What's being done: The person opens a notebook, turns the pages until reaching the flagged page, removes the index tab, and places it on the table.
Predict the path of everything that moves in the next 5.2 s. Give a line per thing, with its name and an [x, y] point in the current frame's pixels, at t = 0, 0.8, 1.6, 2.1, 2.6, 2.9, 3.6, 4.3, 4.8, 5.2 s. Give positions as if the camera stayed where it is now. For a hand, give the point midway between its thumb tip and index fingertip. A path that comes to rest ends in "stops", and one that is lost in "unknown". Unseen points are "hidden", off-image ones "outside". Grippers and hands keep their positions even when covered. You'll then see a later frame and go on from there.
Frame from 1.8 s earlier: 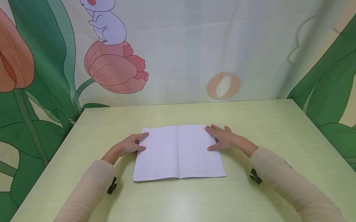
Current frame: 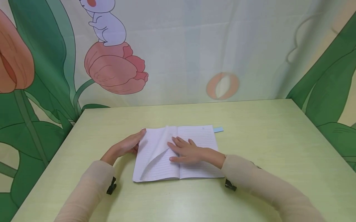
right hand: [170, 148] [166, 159] [198, 136] unknown

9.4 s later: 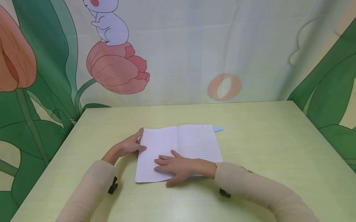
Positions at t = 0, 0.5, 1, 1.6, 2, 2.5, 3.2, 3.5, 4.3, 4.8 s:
right hand: [161, 171] [172, 154] [189, 140] [199, 137] [199, 136] [199, 136] [196, 137] [190, 140] [167, 146] [164, 156]

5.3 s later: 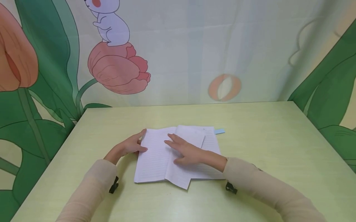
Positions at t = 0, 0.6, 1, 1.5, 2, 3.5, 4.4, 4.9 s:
right hand: [170, 146] [182, 139] [175, 132] [163, 157] [187, 144] [205, 134] [205, 136] [194, 135]

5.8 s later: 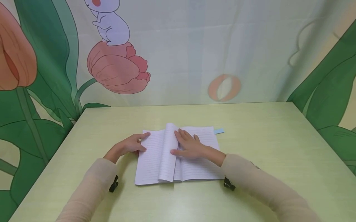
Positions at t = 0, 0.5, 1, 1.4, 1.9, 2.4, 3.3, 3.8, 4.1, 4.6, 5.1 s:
right hand: [174, 138] [158, 150] [177, 141] [196, 132] [204, 132] [203, 133] [198, 131] [180, 134] [172, 149] [176, 151] [195, 139]

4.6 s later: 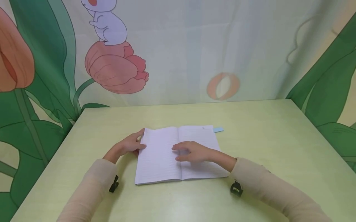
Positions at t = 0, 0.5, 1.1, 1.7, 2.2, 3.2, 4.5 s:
right hand: [175, 150] [194, 137] [205, 131] [205, 130] [205, 125] [167, 140] [207, 132]

